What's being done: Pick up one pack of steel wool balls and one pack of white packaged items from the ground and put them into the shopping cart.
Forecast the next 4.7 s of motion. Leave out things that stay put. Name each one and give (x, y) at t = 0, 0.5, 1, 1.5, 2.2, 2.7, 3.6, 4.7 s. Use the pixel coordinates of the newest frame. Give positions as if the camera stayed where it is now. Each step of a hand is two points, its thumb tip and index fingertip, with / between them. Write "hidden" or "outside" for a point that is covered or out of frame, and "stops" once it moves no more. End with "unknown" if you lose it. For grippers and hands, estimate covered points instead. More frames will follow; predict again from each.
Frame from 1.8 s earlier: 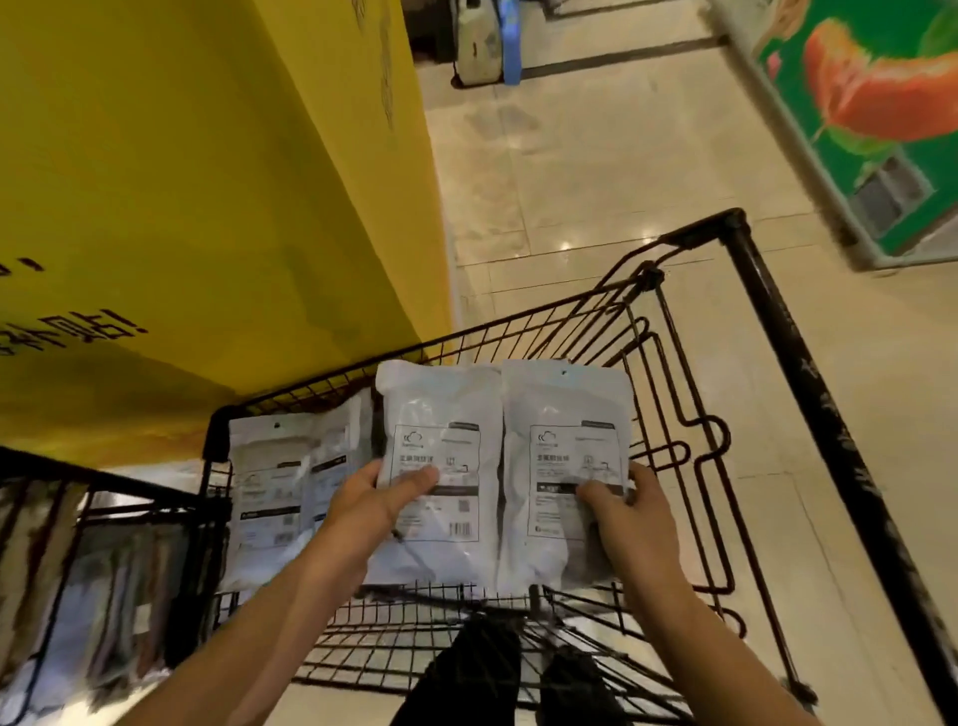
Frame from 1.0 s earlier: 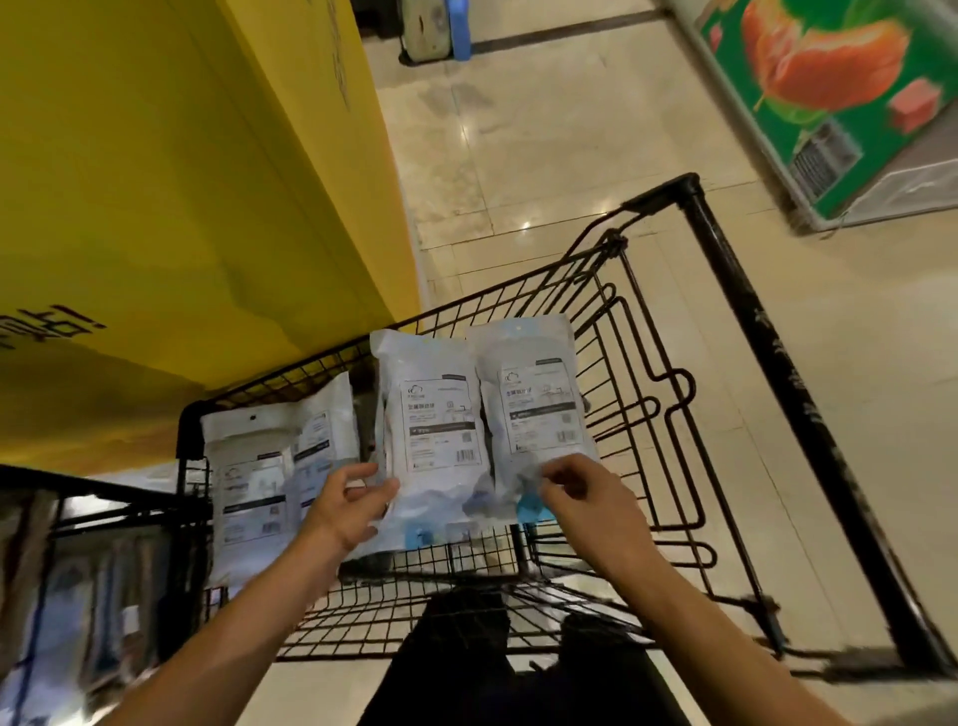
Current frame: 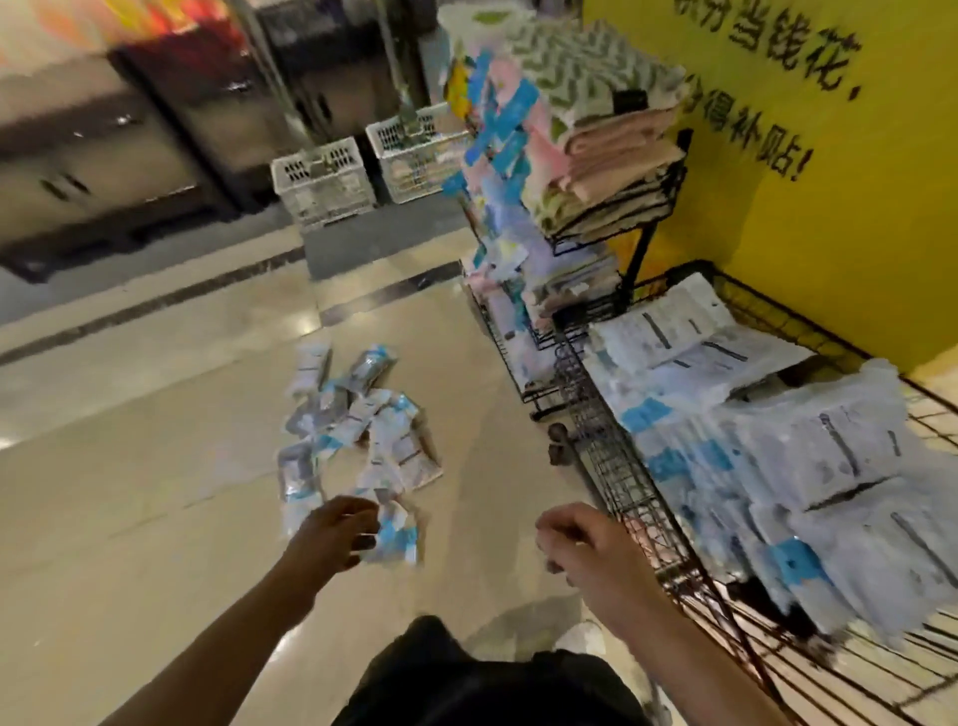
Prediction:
steel wool ball pack: (298, 470) (298, 470) (298, 470) (298, 470) (298, 470) (298, 470) (127, 402) (113, 414)
white labeled pack: (299, 512) (299, 512) (299, 512) (299, 512) (299, 512) (295, 520) (160, 424) (0, 511)
left hand: (371, 522)/(379, 521) (79, 656)/(99, 655) outside outside (209, 462)/(211, 460) (292, 477)/(289, 484) (93, 405)/(120, 396) (69, 391)/(115, 403)
right hand: (541, 531)/(537, 533) (300, 543)/(292, 544) (241, 511)/(240, 513) (98, 462)/(95, 464) (259, 492)/(284, 483) (303, 522)/(324, 500) (158, 429)/(176, 415) outside/(29, 532)

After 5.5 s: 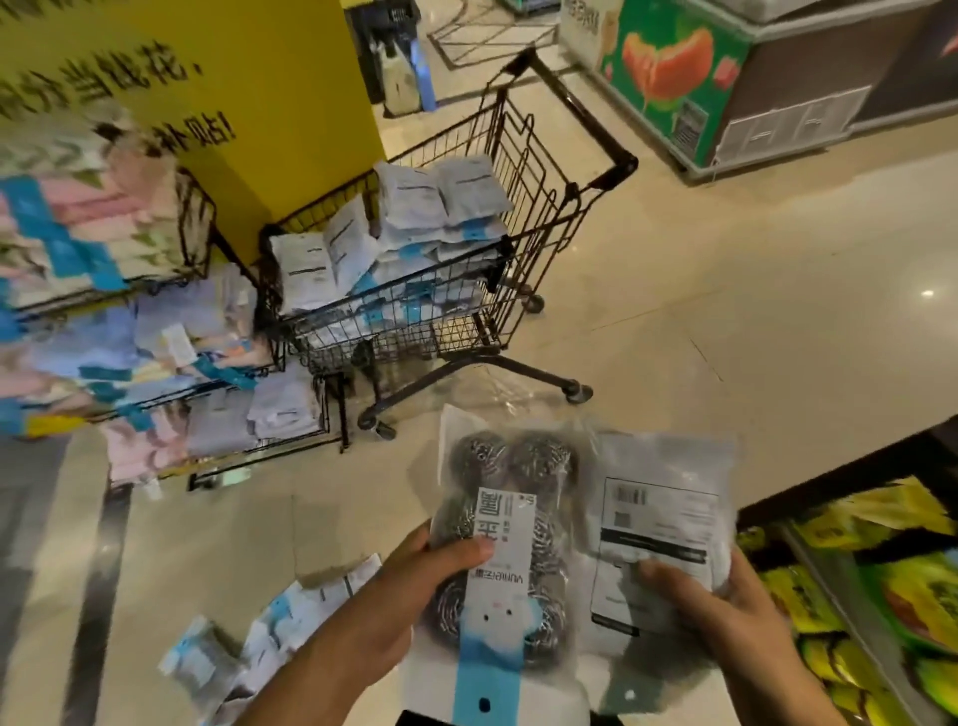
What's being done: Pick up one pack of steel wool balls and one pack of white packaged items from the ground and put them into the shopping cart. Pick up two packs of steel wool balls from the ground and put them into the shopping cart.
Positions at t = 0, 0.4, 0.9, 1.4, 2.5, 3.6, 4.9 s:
steel wool ball pack: (501, 561) (442, 396) (359, 280) (296, 252) (296, 256) (299, 264) (299, 264)
white labeled pack: (654, 561) (552, 359) (455, 257) (370, 231) (341, 226) stops
left hand: (491, 557)/(492, 533) (430, 383)/(436, 376) (336, 253)/(333, 254) (279, 228)/(277, 226) (295, 259)/(277, 260) (338, 470)/(333, 463) outside
right hand: (633, 575)/(653, 528) (519, 336)/(544, 330) (436, 238)/(451, 221) (350, 199)/(362, 190) (335, 216)/(341, 201) (382, 309)/(382, 307) outside

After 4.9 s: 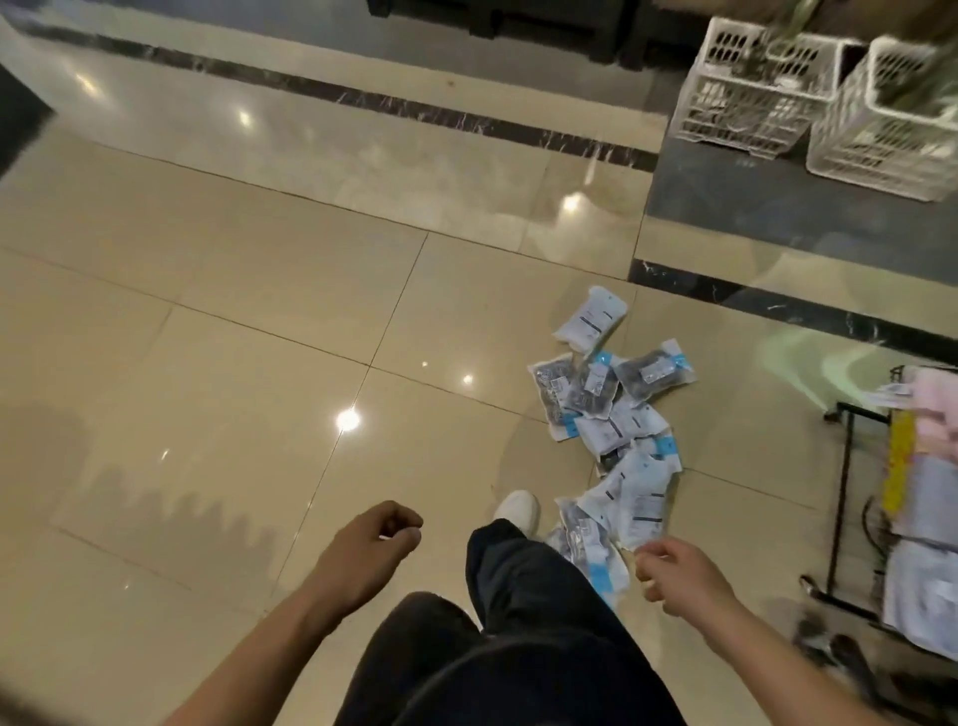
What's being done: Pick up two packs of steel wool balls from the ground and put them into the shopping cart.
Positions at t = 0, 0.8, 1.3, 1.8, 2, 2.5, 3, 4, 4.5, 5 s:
steel wool ball pack: (555, 392) (555, 392) (554, 386) (547, 378) (562, 357) (697, 220) (813, 245) (809, 511) outside outside
steel wool ball pack: (593, 385) (593, 385) (594, 385) (586, 400) (607, 385) (762, 322) (906, 393) (730, 723) outside outside
left hand: (413, 529)/(422, 527) (528, 350)/(522, 349) (559, 392)/(551, 397) (557, 384)/(551, 383) (570, 358)/(568, 355) (721, 207)/(699, 219) (848, 203)/(837, 229) (893, 544)/(845, 521) outside outside
right hand: (640, 564)/(633, 562) (611, 363)/(616, 367) (589, 377)/(610, 395) (584, 398)/(598, 402) (604, 386)/(619, 386) (750, 339)/(778, 333) (882, 389)/(920, 421) (660, 682)/outside outside outside

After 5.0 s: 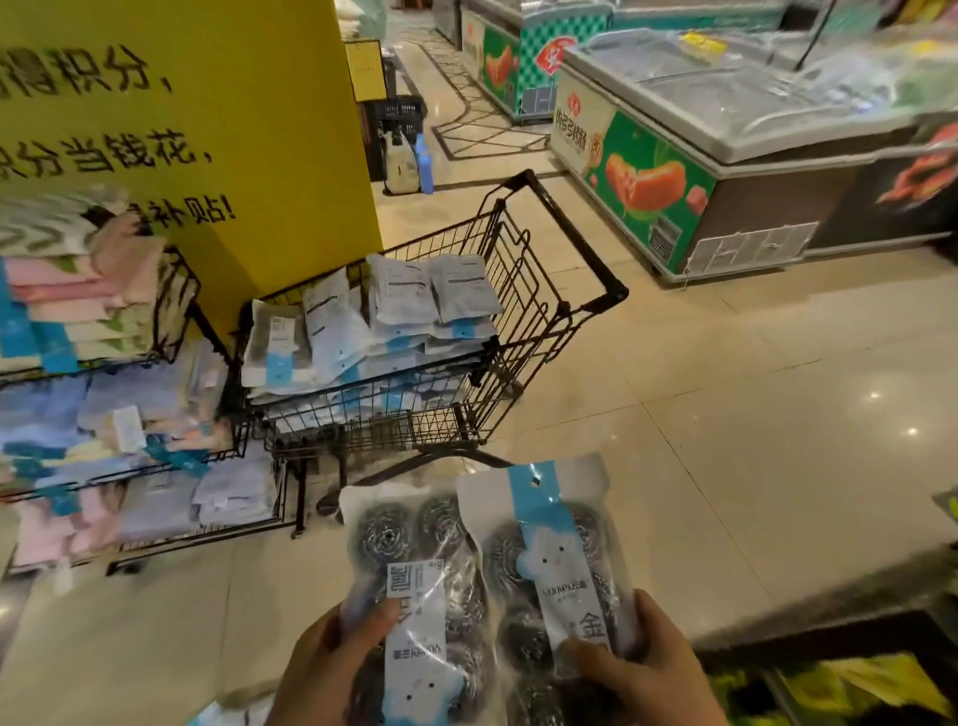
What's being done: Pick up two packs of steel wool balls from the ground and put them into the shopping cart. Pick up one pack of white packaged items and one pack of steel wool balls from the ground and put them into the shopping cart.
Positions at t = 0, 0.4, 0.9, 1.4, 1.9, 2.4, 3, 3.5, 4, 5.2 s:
steel wool ball pack: (415, 614) (437, 458) (388, 361) (303, 333) (270, 322) (278, 335) (272, 323) (274, 326) (274, 326) hidden
steel wool ball pack: (554, 591) (548, 455) (471, 356) (384, 322) (329, 297) (331, 309) (319, 285) (325, 284) (325, 284) hidden
left hand: (399, 611)/(406, 597) (432, 435)/(426, 453) (374, 321)/(365, 339) (288, 296)/(283, 310) (258, 298)/(256, 299) (268, 313)/(265, 318) (261, 313)/(261, 321) (261, 356)/(266, 355) (297, 425)/(295, 430) outside
right hand: (560, 658)/(590, 618) (554, 483)/(574, 474) (481, 358)/(493, 345) (384, 317)/(398, 310) (321, 290)/(341, 285) (327, 302)/(344, 292) (328, 274)/(346, 276) (369, 303)/(369, 304) (388, 345)/(391, 348) outside

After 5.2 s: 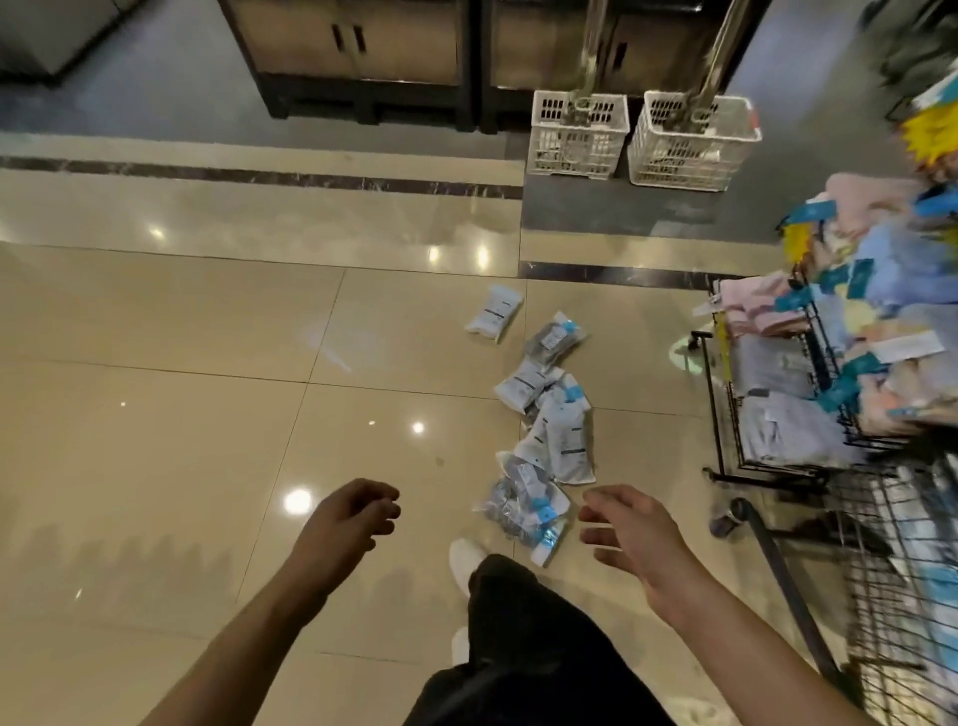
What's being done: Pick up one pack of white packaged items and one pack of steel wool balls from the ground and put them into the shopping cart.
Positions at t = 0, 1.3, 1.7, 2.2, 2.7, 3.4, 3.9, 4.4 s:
white labeled pack: (495, 313) (495, 313) (495, 313) (495, 313) (495, 313) (500, 311) (512, 258) (516, 148)
steel wool ball pack: (554, 340) (554, 340) (554, 340) (554, 340) (554, 340) (546, 337) (542, 284) (548, 177)
left hand: (386, 504)/(398, 498) (257, 188)/(264, 192) (378, 158)/(384, 160) (438, 167)/(442, 168) (484, 275)/(480, 276) (499, 314)/(498, 314) (510, 257)/(511, 261) (509, 141)/(515, 150)
right hand: (589, 498)/(583, 499) (380, 191)/(374, 191) (465, 181)/(462, 183) (530, 192)/(525, 198) (535, 303)/(551, 311) (541, 333)/(556, 341) (536, 281)/(551, 290) (539, 176)/(563, 184)

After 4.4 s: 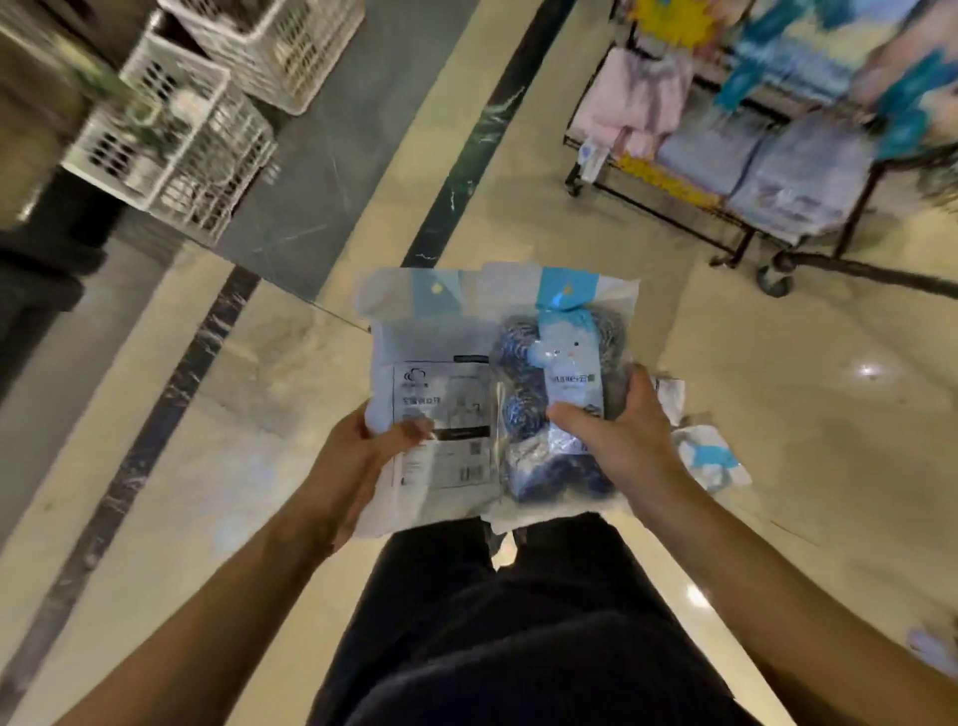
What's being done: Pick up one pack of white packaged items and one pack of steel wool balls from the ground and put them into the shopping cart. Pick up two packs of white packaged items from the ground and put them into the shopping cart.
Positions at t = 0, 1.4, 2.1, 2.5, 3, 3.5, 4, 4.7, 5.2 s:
white labeled pack: (431, 404) outside outside outside outside outside outside outside outside
steel wool ball pack: (560, 392) outside outside outside outside outside outside outside outside
left hand: (430, 426)/(430, 405) outside outside outside outside outside outside outside outside
right hand: (551, 409)/(591, 372) outside outside outside outside outside outside outside outside

